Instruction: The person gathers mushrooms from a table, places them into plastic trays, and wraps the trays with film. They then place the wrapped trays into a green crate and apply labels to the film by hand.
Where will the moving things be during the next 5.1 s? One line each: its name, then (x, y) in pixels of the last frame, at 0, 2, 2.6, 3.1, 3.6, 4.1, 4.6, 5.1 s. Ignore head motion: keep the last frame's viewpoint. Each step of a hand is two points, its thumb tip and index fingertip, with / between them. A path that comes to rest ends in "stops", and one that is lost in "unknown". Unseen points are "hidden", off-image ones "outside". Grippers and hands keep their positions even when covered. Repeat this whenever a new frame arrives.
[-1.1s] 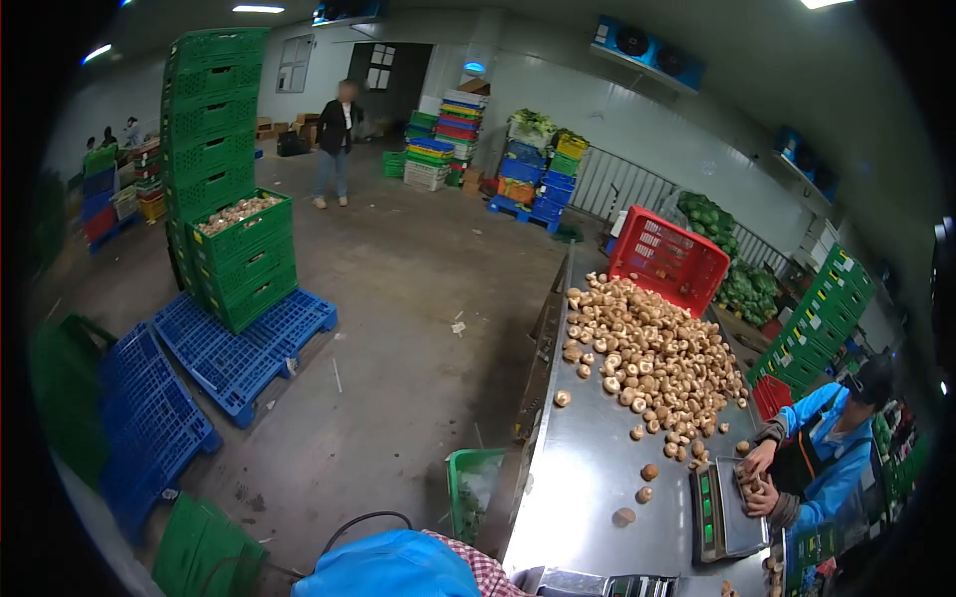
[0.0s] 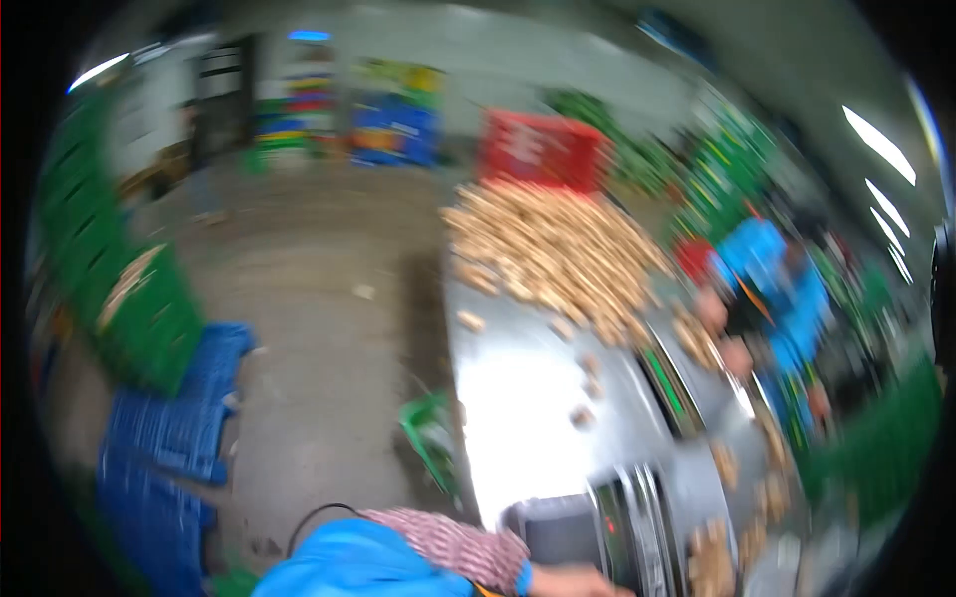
clear tray of mushrooms: (710, 558) (668, 578) (618, 584) (569, 584) outside outside hidden hidden
clear tray of mushrooms: (695, 337) (695, 337) (695, 337) (695, 337) (695, 337) (695, 337) (741, 485) (720, 494)
left hand: outside (646, 570)/(642, 572) unknown

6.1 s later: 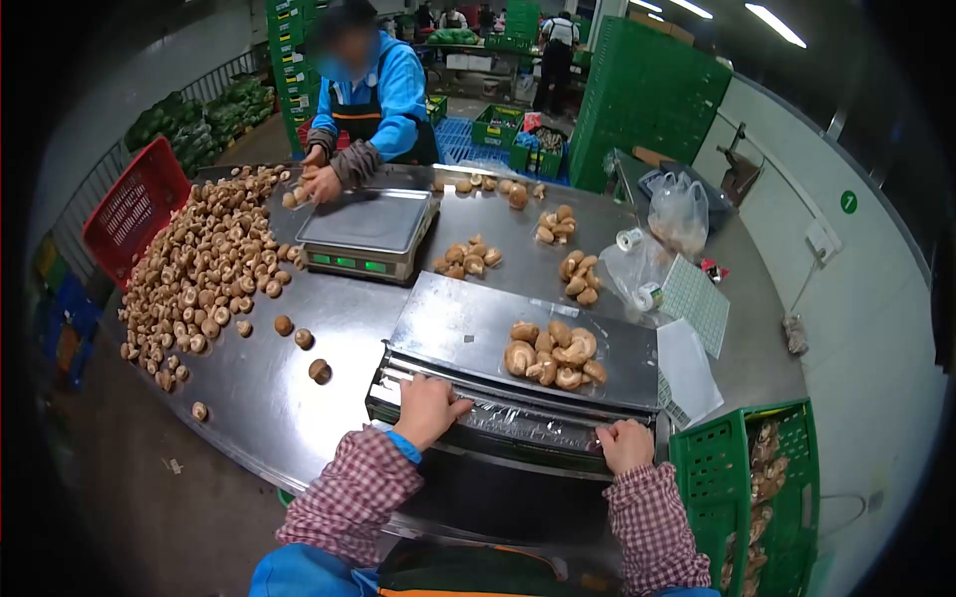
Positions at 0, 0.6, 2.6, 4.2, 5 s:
clear tray of mushrooms: hidden (345, 201) (345, 201) (437, 279) (532, 348)
clear plastic wrapping film: (526, 425) (557, 328) (531, 423) (531, 423) (533, 430)
left hand: (463, 406)/(441, 406) (534, 310)/(538, 310) unknown
right hand: (601, 432)/(617, 440) (582, 324)/(583, 324) unknown

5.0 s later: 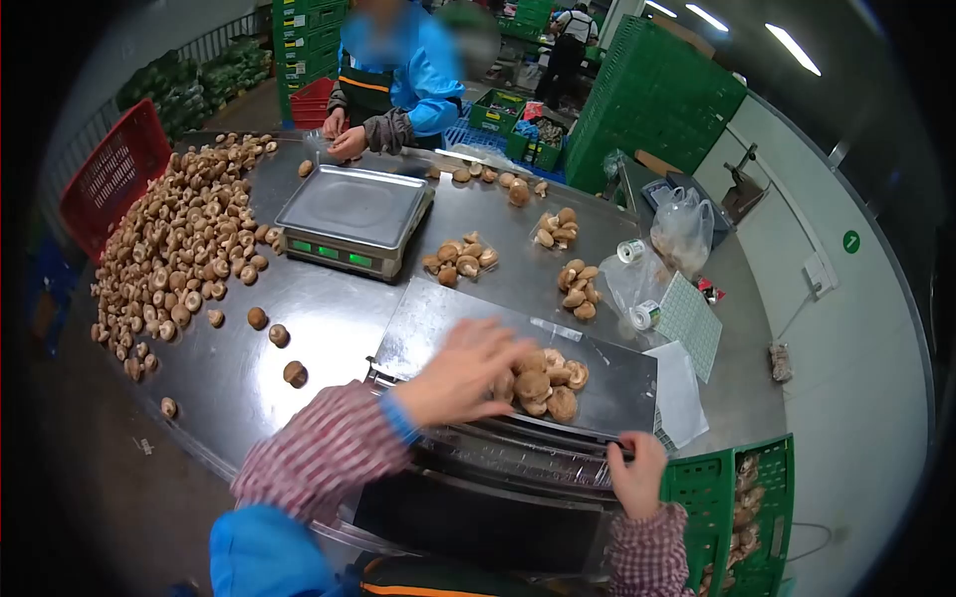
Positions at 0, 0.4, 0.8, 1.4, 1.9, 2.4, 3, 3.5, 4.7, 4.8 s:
clear tray of mushrooms: (538, 382) (539, 385) (539, 385) (533, 390) (493, 514) (450, 581) (745, 595) (752, 563) hidden hidden
clear plastic wrapping film: (523, 455) (511, 455) (565, 365) (524, 429) (511, 454) stops
left hand: (508, 409)/(524, 344) (434, 442)/(421, 452) (438, 300)/(457, 323) (494, 345)/(495, 378) (410, 481)/(415, 493) (403, 556)/(408, 566) (700, 593)/(718, 578) (658, 525)/(662, 522) (634, 546)/(648, 545) (611, 523)/(624, 520)
right hand: (613, 451)/(624, 440) (602, 487)/(608, 499) (722, 383)/(712, 385) (594, 373)/(571, 385) (570, 520)/(558, 518) (502, 589)/(495, 587) (784, 582)/(772, 573) (760, 588)/(750, 585) (737, 583)/(735, 584) (759, 577)/(758, 577)

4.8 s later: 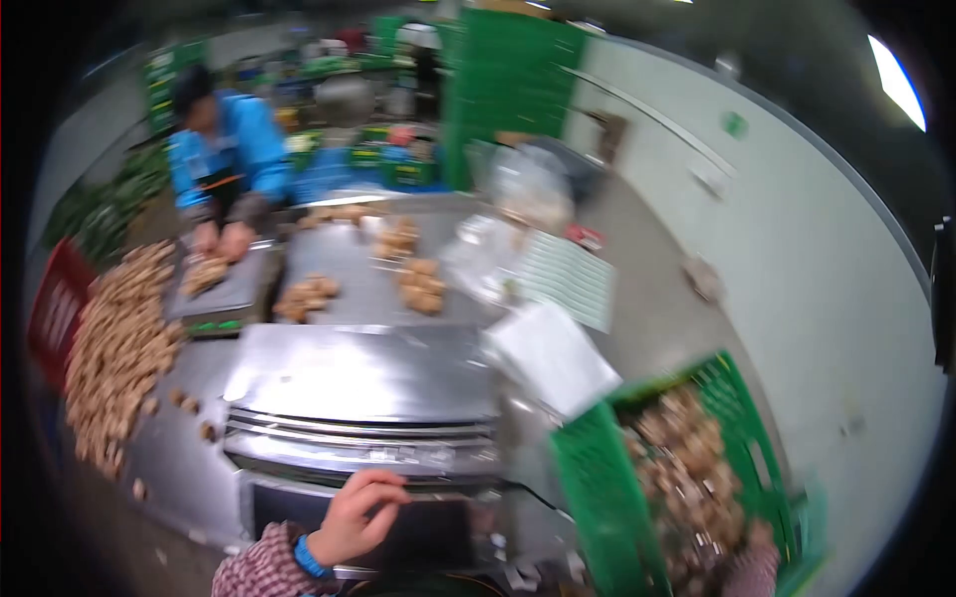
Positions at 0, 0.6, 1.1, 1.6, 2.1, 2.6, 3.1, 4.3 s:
clear tray of mushrooms: (306, 297) (306, 297) (303, 296) (306, 285) (331, 372) (319, 375) (319, 375) (329, 505)
clear plastic wrapping film: (366, 452) (366, 452) (366, 452) (366, 452) (366, 452) (372, 453) (351, 356) (390, 454)
left hand: (391, 504)/(401, 500) (210, 345)/(212, 335) (288, 318)/(279, 309) (281, 301)/(279, 282) (290, 368)/(300, 340) (279, 438)/(260, 437) (213, 322)/(224, 328) (264, 479)/(277, 489)
right hand: (761, 514)/(762, 513) (357, 304)/(358, 301) (356, 291)/(358, 280) (341, 274)/(346, 271) (392, 380)/(402, 368) (414, 450)/(442, 459) (434, 312)/(434, 314) (422, 528)/(423, 531)

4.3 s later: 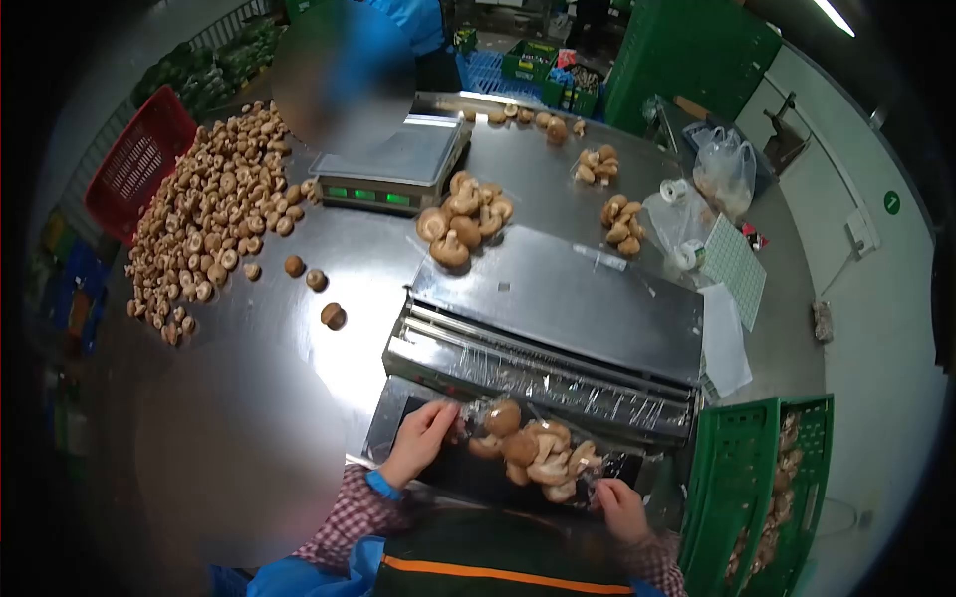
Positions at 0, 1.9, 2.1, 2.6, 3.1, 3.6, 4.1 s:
clear tray of mushrooms: (530, 448) (757, 536) hidden hidden hidden hidden hidden
clear tray of mushrooms: (463, 219) (592, 298) (609, 312) (587, 308) (587, 308) (580, 340) (527, 451)
clear plastic wrapping film: (545, 385) (545, 385) (545, 385) (561, 391) (598, 273) (576, 385) (556, 392)
left hand: (451, 407)/(461, 419) (594, 324)/(608, 275) (599, 332)/(620, 276) (470, 369)/(455, 379) (557, 226)/(568, 221) (552, 284)/(546, 323) (454, 411)/(459, 420)
right hand: (605, 481)/(598, 483) (773, 555)/(782, 545) (768, 441)/(771, 425) (652, 421)/(660, 441) (664, 261)/(659, 249) (653, 320)/(626, 327) (609, 477)/(598, 484)

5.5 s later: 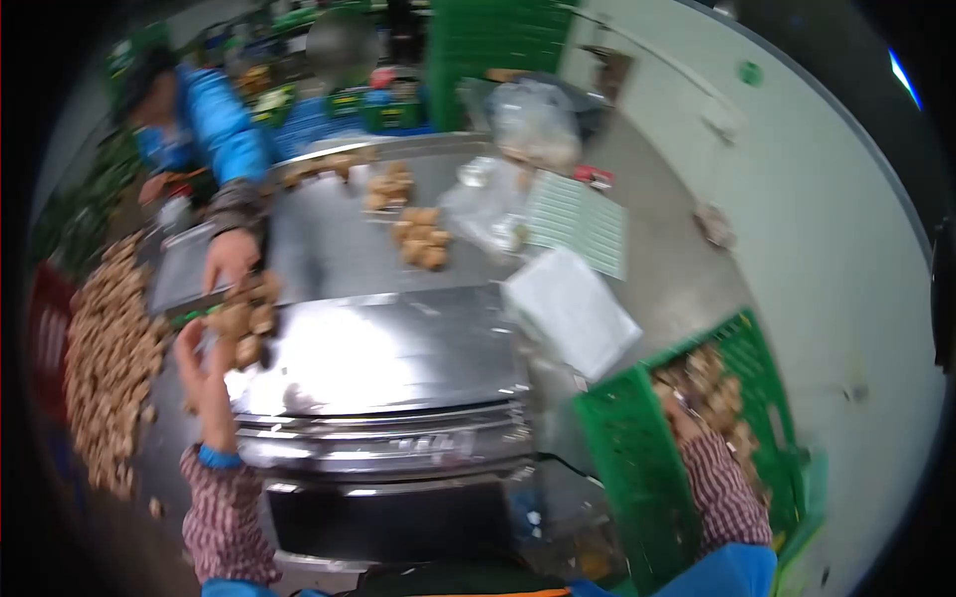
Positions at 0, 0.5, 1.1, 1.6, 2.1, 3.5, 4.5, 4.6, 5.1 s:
clear tray of mushrooms: (243, 321) (278, 320) (331, 377) (331, 377) (327, 370) outside (705, 428) (690, 403) hidden
clear plastic wrapping film: (396, 445) (396, 445) (400, 438) (372, 494) (381, 347) (391, 443) (391, 443) (391, 443) hidden
left hand: (217, 342)/(198, 320) (293, 361)/(282, 305) (276, 456)/(252, 439) (184, 483)/(195, 513) (296, 325)/(317, 334) (354, 588)/(382, 581) (367, 417)/(368, 401) (331, 360)/(332, 339) (331, 281)/(331, 266)
right hand: (674, 396)/(658, 401) (698, 412)/(699, 398) (480, 440)/(502, 440) (537, 491)/(558, 506) (391, 316)/(381, 324) outside/(390, 582) (703, 443)/(711, 431) (699, 397)/(709, 375) (455, 254)/(461, 254)

